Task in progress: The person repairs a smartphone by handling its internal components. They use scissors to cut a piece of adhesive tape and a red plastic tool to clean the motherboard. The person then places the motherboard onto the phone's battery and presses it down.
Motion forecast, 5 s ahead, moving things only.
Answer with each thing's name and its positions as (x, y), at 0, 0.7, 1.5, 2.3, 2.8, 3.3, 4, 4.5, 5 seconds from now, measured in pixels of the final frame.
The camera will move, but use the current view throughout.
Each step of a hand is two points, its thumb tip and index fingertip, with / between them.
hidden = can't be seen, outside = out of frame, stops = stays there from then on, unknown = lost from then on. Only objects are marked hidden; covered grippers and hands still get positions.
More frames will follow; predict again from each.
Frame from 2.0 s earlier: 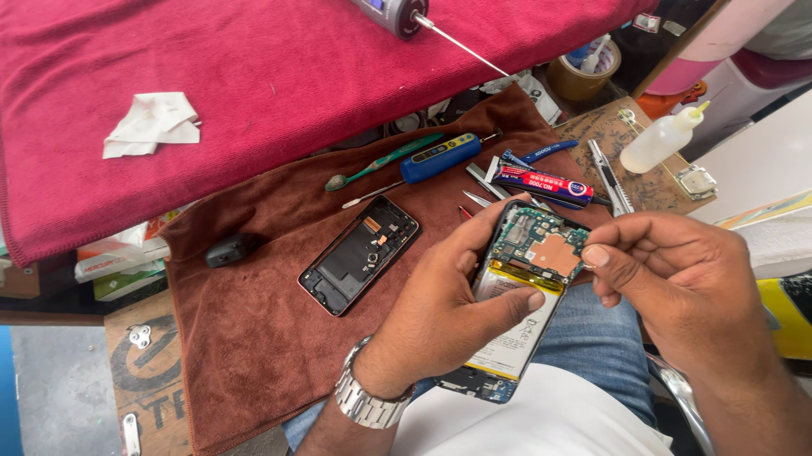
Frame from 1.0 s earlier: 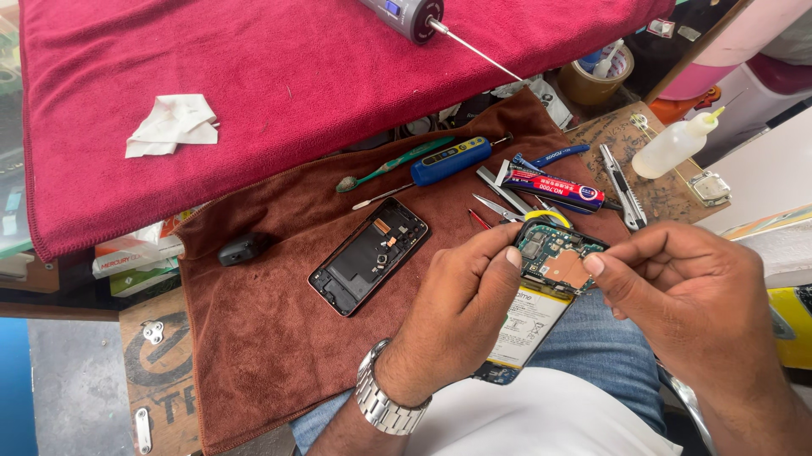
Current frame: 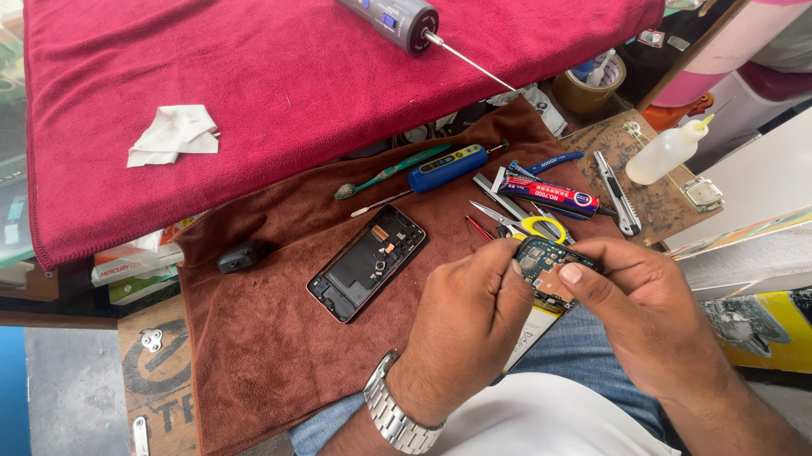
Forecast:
opened smartphone with exposed battery and motherboard: (537, 314) (525, 306) (553, 301) (552, 302) (546, 301) (541, 300) (523, 296) (516, 292) (534, 294)
left hand: (525, 263)/(525, 268) (539, 263)/(525, 240) (540, 290)/(551, 233) (535, 277)/(543, 245) (538, 271)/(539, 235) (544, 260)/(536, 242) (527, 249)/(522, 235) (511, 245)/(513, 233) (534, 259)/(528, 239)
right hand: (572, 273)/(546, 257) (599, 280)/(556, 236) (596, 253)/(578, 229) (590, 259)/(572, 234) (600, 267)/(569, 233) (573, 280)/(546, 255) (558, 273)/(537, 243) (638, 272)/(620, 288) (565, 273)/(543, 247)

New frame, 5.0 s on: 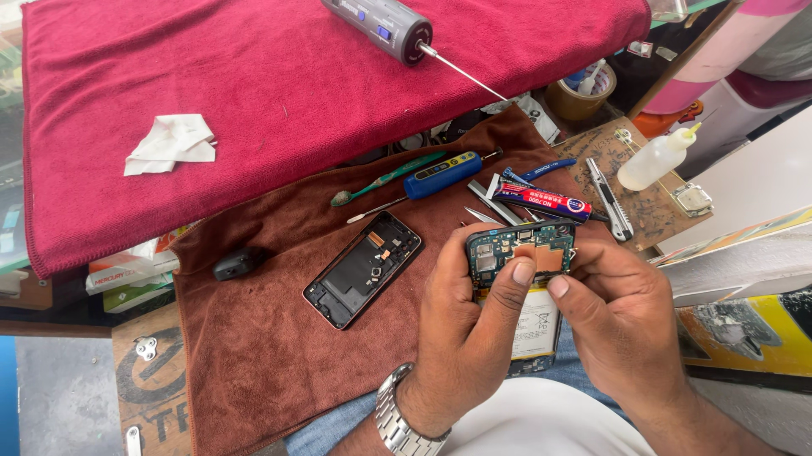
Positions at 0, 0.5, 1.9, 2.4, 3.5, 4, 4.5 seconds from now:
right hand: (557, 280)/(535, 254) (551, 279)/(536, 254) (555, 273)/(562, 255) (546, 273)/(525, 254) (559, 277)/(531, 258) (564, 284)/(543, 263) (585, 285)/(555, 258)

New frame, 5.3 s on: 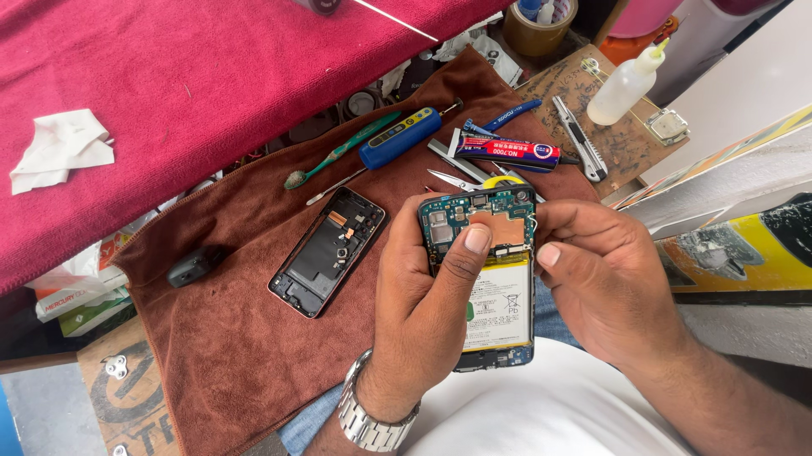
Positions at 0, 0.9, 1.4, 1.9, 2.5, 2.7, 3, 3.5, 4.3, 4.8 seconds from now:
opened smartphone with exposed battery and motherboard: (488, 279) (377, 261) (397, 280) (437, 290) (436, 285) (441, 283) (450, 286) (435, 284) stops
left hand: (476, 232)/(476, 221) (338, 226)/(341, 182) (341, 213)/(376, 193) (354, 215)/(418, 213) (372, 217)/(428, 222) (383, 221)/(429, 223) (394, 223)/(434, 226) (383, 215)/(421, 225) (412, 216)/(423, 215) (446, 240)/(426, 211)
right hand: (553, 248)/(521, 223) (494, 251)/(481, 231) (482, 256)/(470, 248) (474, 223)/(465, 213) (472, 255)/(479, 237) (472, 257)/(476, 242) (476, 257)/(484, 244) (446, 266)/(448, 250) (459, 268)/(479, 238) (464, 267)/(480, 234)

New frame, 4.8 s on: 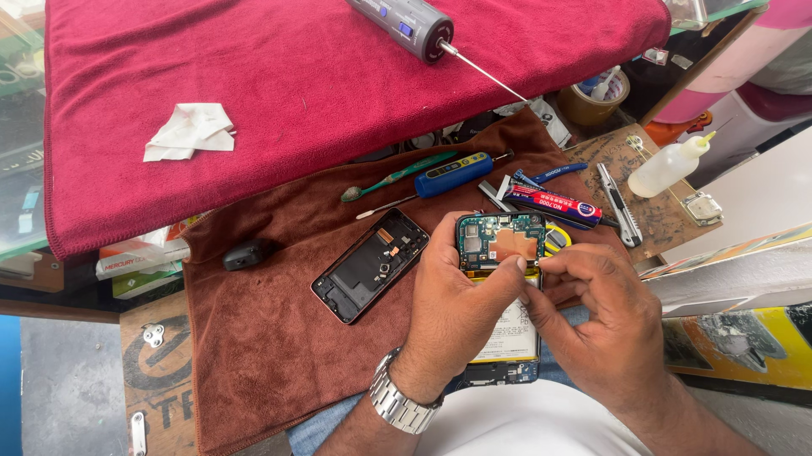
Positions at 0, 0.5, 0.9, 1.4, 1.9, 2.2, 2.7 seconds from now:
opened smartphone with exposed battery and motherboard: (505, 303) (505, 304) (506, 301) (502, 348) (462, 203) (421, 231) (364, 232)
left hand: (522, 262)/(502, 234) (525, 268)/(506, 233) (507, 264)/(504, 229) (506, 335)/(514, 243) (401, 247)/(450, 172) (322, 250)/(427, 185) (275, 249)/(372, 198)
right hand: (527, 291)/(550, 262) (528, 292)/(547, 254) (527, 296)/(559, 248) (553, 286)/(523, 261) (563, 253)/(569, 221) (539, 263)/(541, 238) (533, 270)/(506, 243)

